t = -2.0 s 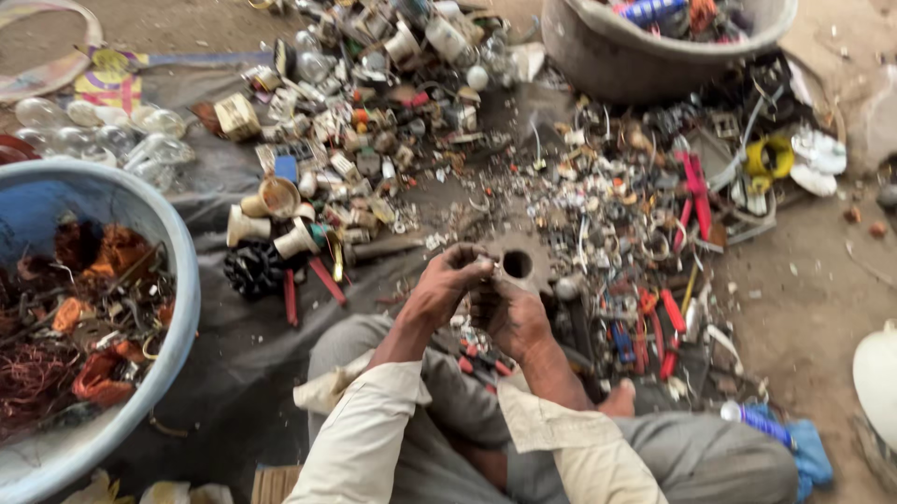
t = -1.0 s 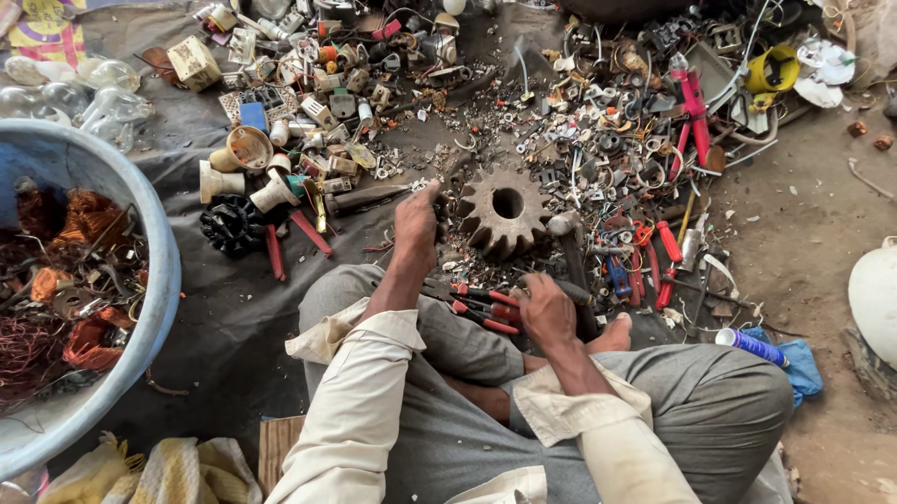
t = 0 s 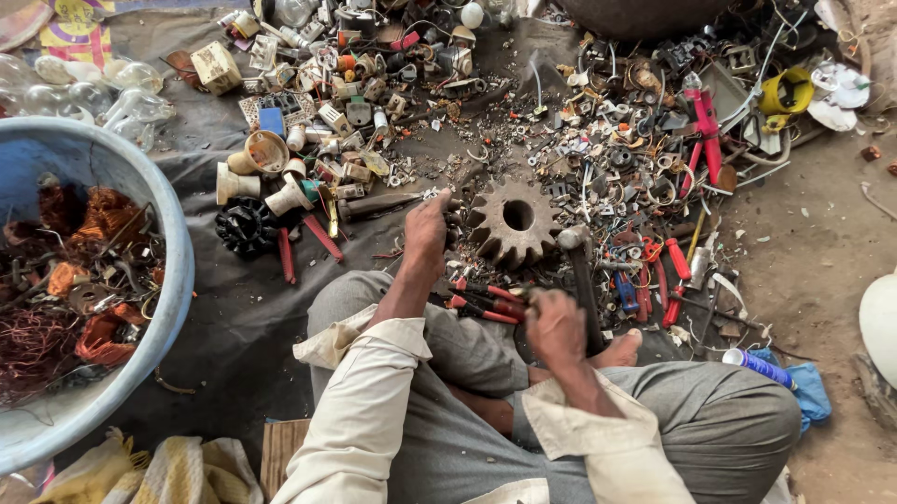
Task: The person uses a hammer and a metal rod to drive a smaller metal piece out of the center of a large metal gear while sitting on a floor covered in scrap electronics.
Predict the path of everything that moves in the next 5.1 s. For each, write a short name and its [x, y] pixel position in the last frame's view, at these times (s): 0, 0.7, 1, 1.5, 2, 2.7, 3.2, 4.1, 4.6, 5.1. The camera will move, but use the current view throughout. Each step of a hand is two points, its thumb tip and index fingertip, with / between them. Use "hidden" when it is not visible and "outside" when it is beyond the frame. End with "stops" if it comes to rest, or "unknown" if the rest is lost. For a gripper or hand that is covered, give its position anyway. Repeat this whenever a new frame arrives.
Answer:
green-handled screwdriver: [521, 294] [503, 280] [490, 268] [496, 273] [501, 274] [503, 272] [505, 272] [496, 271] [498, 274] [502, 277]
small black electrical socket: [451, 220] [460, 236] [464, 239] [476, 250] [479, 252] [478, 251] [479, 250] [464, 240] [470, 245] [473, 246]
left hand: [445, 193]/[456, 205] [458, 206]/[472, 220] [470, 210]/[479, 227] [481, 223]/[488, 244] [482, 226]/[489, 247] [483, 226]/[490, 246] [483, 223]/[489, 245] [470, 212]/[468, 230] [479, 231]/[479, 242] [476, 230]/[479, 244]
right hand: [535, 308]/[538, 294] [510, 289]/[501, 280] [491, 272]/[483, 266] [495, 276]/[487, 266] [497, 276]/[502, 260] [499, 273]/[508, 272] [501, 277]/[508, 265] [501, 279]/[493, 277] [499, 283]/[494, 276] [501, 281]/[509, 282]

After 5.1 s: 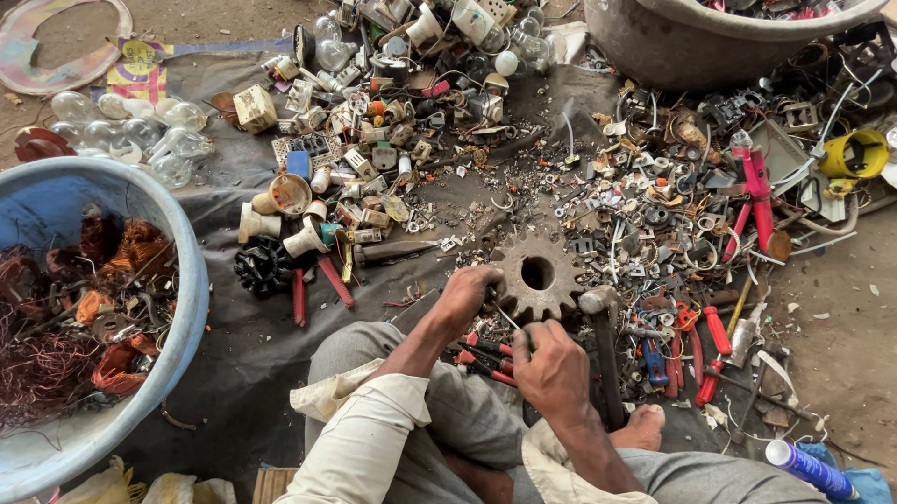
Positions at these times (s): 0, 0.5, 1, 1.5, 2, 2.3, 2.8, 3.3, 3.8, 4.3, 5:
right hand: [517, 333]/[526, 335] [521, 334]/[534, 330] [517, 336]/[531, 326] [515, 337]/[531, 319] [519, 332]/[532, 317] [508, 321]/[514, 321] [507, 316]/[511, 315] [506, 319]/[512, 315] [505, 318]/[511, 313] [515, 332]/[507, 322] [507, 333]/[500, 320]

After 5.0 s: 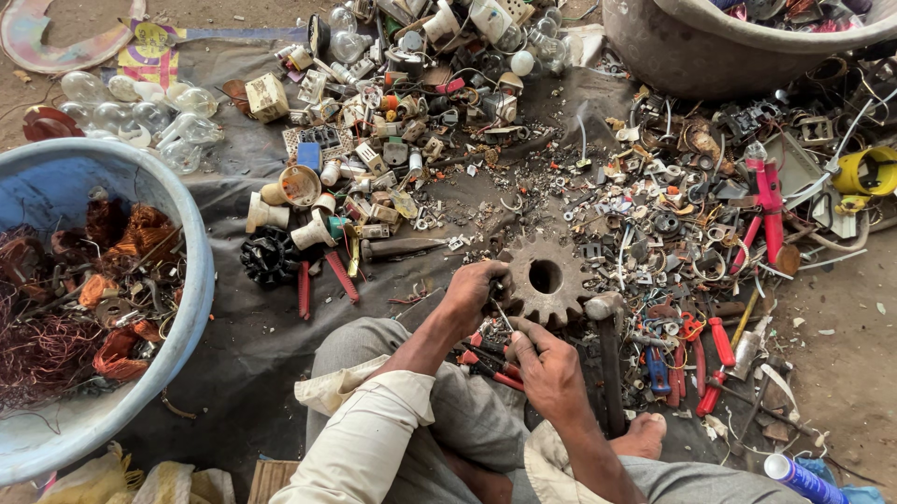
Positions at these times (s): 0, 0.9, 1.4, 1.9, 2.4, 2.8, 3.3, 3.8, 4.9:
small black electrical socket: [498, 290] [504, 297] [502, 293] [503, 293] [517, 306] stops
left hand: [506, 269]/[501, 282] [508, 276]/[509, 294] [505, 271]/[506, 287] [506, 271]/[504, 292] [521, 288]/[521, 305] [520, 298]/[523, 295] [521, 289]/[519, 308] [523, 285]/[519, 305] [522, 284]/[521, 300]
right hand: [516, 334]/[509, 320] [515, 340]/[516, 325] [521, 337]/[529, 328] [525, 328]/[535, 331] [514, 319]/[506, 326] [513, 323]/[515, 320] stops

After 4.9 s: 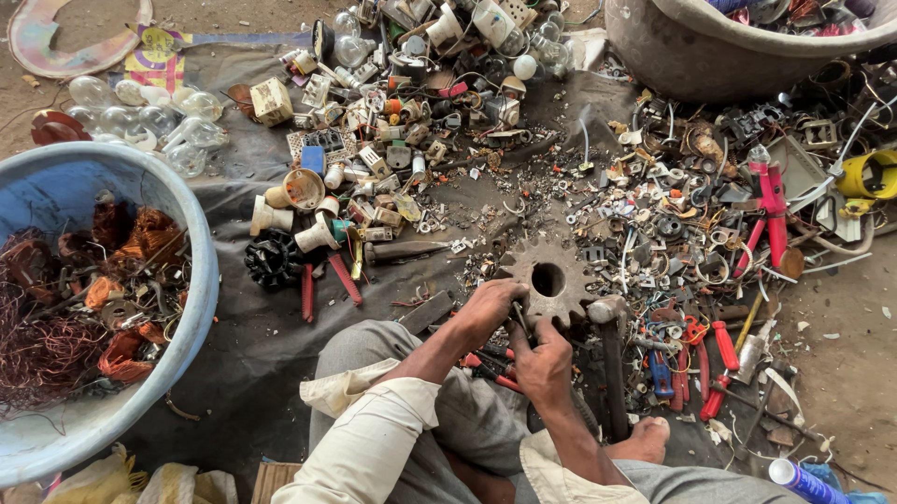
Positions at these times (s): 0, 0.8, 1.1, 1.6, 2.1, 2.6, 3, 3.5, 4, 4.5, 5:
green-handled screwdriver: [526, 328] [533, 330] [523, 332] [523, 336] [530, 335] [534, 335] [535, 333] [535, 330] [539, 328] [549, 325] [536, 332]
left hand: [524, 287]/[523, 303] [506, 262]/[514, 283] [506, 256]/[515, 289] [517, 264]/[519, 301] [523, 269]/[518, 305] [522, 268]/[516, 305] [516, 262]/[516, 298] [512, 259]/[515, 298] [509, 258]/[521, 295] [515, 262]/[532, 293] [525, 275]/[533, 304]
right hand: [512, 326]/[514, 323] [520, 326]/[521, 312] [521, 337]/[520, 321] [519, 339]/[515, 327] [530, 334]/[535, 330] [527, 336]/[534, 328] [527, 332]/[539, 324] [532, 336]/[544, 325] [533, 333]/[551, 313] [534, 324]/[546, 310] [514, 330]/[525, 307]

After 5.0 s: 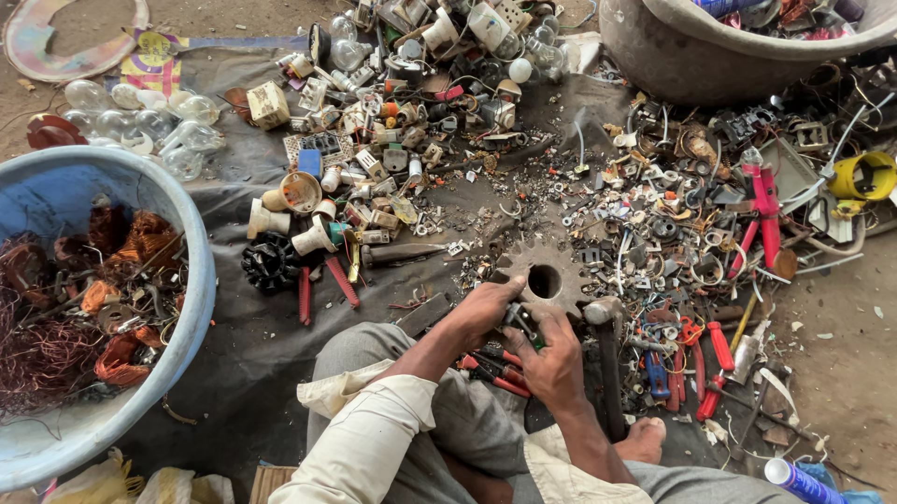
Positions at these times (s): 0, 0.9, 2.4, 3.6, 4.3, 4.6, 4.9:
green-handled screwdriver: [531, 333] [549, 321] [518, 345] [246, 287] [563, 328] [611, 352] [586, 354]
small black electrical socket: [512, 314] [497, 299] [522, 315] hidden [534, 331] hidden hidden
square socket cover with white face: hidden [542, 315] hidden hidden hidden [566, 348] [546, 353]
left hand: [520, 276]/[528, 305] [502, 264]/[519, 285] [529, 300]/[532, 290] [462, 270]/[469, 263] [535, 314]/[554, 298] [475, 275]/[471, 277] [501, 317]/[495, 308]
right hand: [509, 331]/[520, 308] [564, 324]/[539, 313] [536, 315]/[516, 298] [276, 254]/[250, 260] [547, 323]/[539, 320] [582, 347]/[583, 341] [560, 354]/[561, 347]

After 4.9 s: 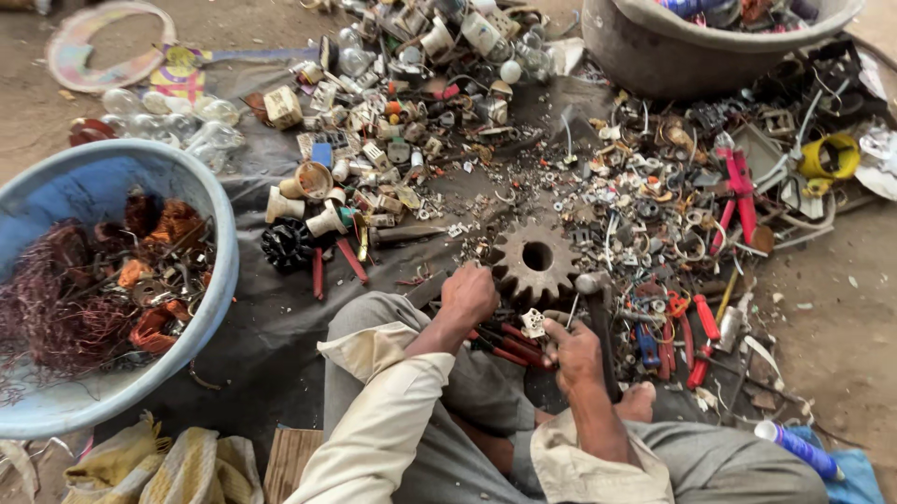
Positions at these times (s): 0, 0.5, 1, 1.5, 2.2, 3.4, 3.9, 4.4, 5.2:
dark and silver cylindrical component: [492, 109] [492, 109] [492, 109] [492, 109] [492, 109] [486, 97] [486, 174] hidden hidden
left hand: [490, 292]/[484, 285] [379, 226]/[385, 224] [368, 210]/[354, 196] [386, 155]/[386, 158] [427, 235]/[433, 216] [479, 200]/[470, 193] [456, 184]/[460, 187] [448, 209]/[451, 220] [624, 425]/[626, 413]
right hand: [545, 323]/[546, 318] [541, 301]/[543, 306] [501, 343]/[499, 331] [477, 348]/[474, 337] [546, 327]/[543, 322] [481, 115]/[507, 97] [519, 171]/[511, 176] [640, 305]/[651, 305] outside/[748, 493]

